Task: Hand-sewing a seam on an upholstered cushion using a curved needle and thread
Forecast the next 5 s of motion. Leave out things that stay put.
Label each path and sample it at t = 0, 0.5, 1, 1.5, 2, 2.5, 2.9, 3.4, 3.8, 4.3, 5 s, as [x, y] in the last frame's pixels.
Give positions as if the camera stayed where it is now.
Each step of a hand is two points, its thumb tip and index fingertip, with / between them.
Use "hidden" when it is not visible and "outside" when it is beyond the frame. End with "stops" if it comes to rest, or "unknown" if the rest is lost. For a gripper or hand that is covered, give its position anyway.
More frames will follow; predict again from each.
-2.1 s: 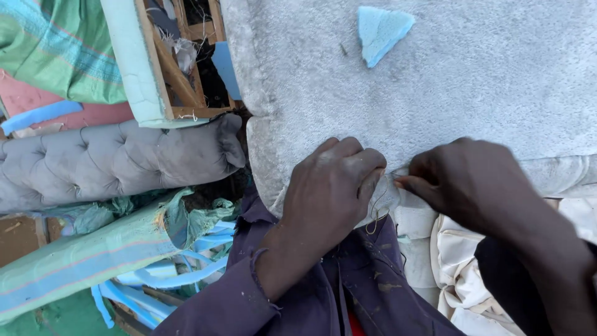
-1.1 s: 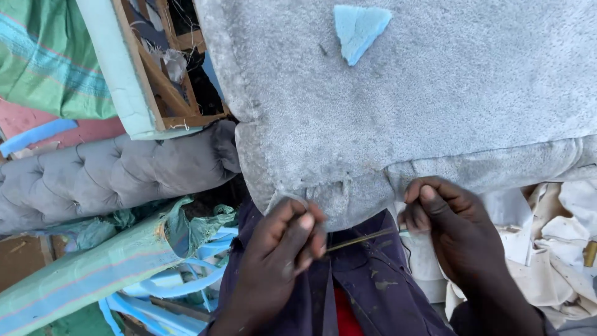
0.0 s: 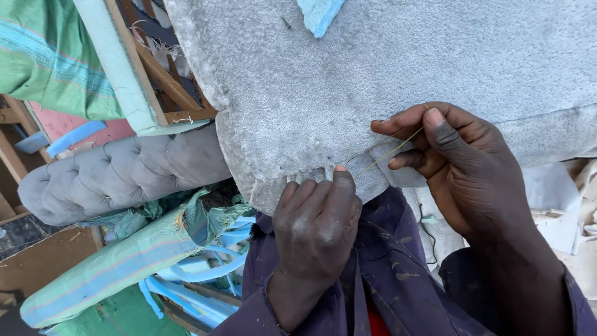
curved metal needle: [352, 160] [352, 159] [355, 168] [346, 162] [346, 164] [341, 175] [336, 186] [339, 175] [339, 165] [343, 164] hidden
yellowish sewing thread: [396, 147] [402, 141] [378, 179] [369, 181] [368, 180] [368, 178] [367, 176] [370, 177] [375, 175] [376, 176] hidden
left hand: [340, 178]/[344, 175] [340, 171]/[343, 182] [351, 190]/[344, 174] [347, 179]/[339, 179] [334, 182]/[338, 189] [327, 183]/[326, 180] [319, 204]/[338, 167] [317, 193]/[331, 177] [326, 181]/[326, 190] [333, 183]/[336, 185] [353, 178]/[362, 174]
right hand: [428, 116]/[397, 125] [422, 118]/[395, 127] [437, 166]/[416, 167] [431, 182]/[412, 178] [422, 181]/[403, 179] [416, 175]/[396, 171] [372, 181]/[367, 175] [396, 174]/[382, 171] [390, 192]/[376, 191] [397, 195]/[382, 192] [463, 297]/[461, 264]

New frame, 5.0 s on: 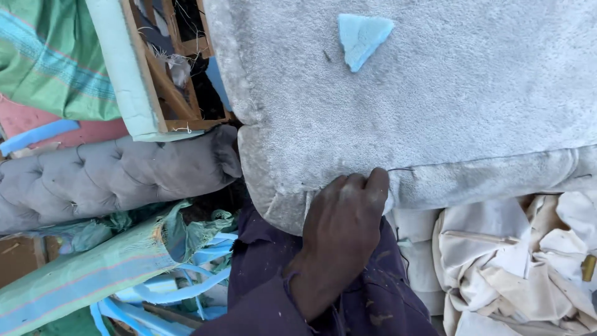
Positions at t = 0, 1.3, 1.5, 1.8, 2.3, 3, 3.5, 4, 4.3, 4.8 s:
curved metal needle: hidden [396, 130] [384, 108] [364, 103] [355, 127] [311, 115] [325, 113] [335, 121] [345, 115] [381, 143]
yellowish sewing thread: hidden [386, 189] [380, 177] [381, 181] [384, 186] [387, 193] [378, 173] [377, 171] [365, 179] [374, 239]
left hand: [368, 198]/[376, 194] [413, 96]/[419, 104] [382, 114]/[393, 114] [362, 121]/[373, 122] [362, 142]/[362, 156] [317, 122]/[324, 125] [329, 118]/[336, 118] [340, 126]/[353, 128] [346, 116]/[359, 118] [383, 137]/[397, 146]
right hand: [465, 313]/[463, 282] [397, 195]/[396, 194] [387, 184]/[388, 187] [396, 186]/[383, 194] [408, 200]/[401, 201] [402, 217]/[397, 216] [351, 197]/[353, 184] [357, 179]/[358, 176] [370, 195]/[369, 198] [380, 244]/[378, 243]

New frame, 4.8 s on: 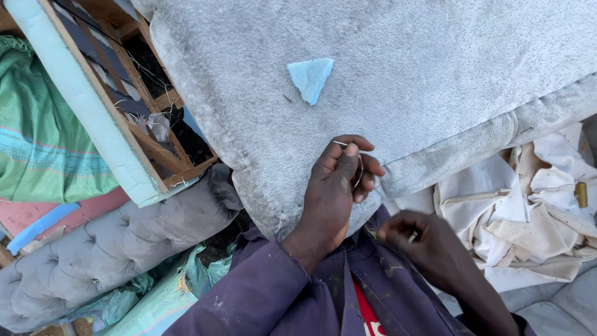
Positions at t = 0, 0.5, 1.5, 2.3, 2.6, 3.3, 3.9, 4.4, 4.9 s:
curved metal needle: [353, 150] [329, 145] [331, 144] [329, 143] [332, 141] [354, 112] [316, 137] [333, 156] [329, 152]
yellowish sewing thread: [373, 231] [364, 186] [379, 177] [383, 188] [389, 192] [391, 235] [389, 195] [362, 192] [370, 190]
left hand: [353, 145]/[367, 149] [336, 146]/[353, 153] [340, 143]/[356, 152] [341, 145]/[357, 156] [343, 146]/[361, 150] [360, 121]/[381, 125] [326, 144]/[337, 142] [330, 148]/[345, 146] [324, 145]/[342, 142]
right hand: [381, 233]/[379, 233] [369, 196]/[370, 194] [402, 179]/[400, 177] [406, 194]/[402, 193] [452, 194]/[450, 217] [396, 262]/[422, 281] [391, 203]/[387, 183] [368, 200]/[369, 194] [387, 202]/[387, 189]

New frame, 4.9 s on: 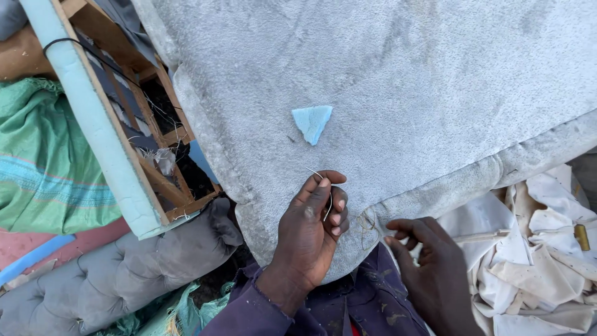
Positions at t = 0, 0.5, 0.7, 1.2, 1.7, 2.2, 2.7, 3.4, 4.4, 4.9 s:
curved metal needle: [329, 189] [350, 109] stops
yellowish sewing thread: [369, 227] [369, 217] [370, 201] [378, 225] [380, 233] [384, 240] [387, 234] [404, 238] [364, 218] [358, 238]
left hand: [325, 182]/[342, 180] [349, 133]/[345, 114] [365, 212]/[357, 204] [358, 185]/[371, 190] [351, 194]/[369, 204] [367, 174]/[381, 183] [374, 173]/[387, 184] [373, 204]/[383, 210] [328, 216]/[340, 231] [361, 244]/[368, 265]
right hand: [386, 239]/[385, 226] [380, 239]/[383, 226] [367, 237]/[371, 225] [416, 243]/[408, 242] [406, 234]/[401, 241] [413, 262]/[414, 292] [435, 255]/[443, 290] [460, 264]/[463, 293] [407, 229]/[397, 232] [372, 223]/[352, 221]

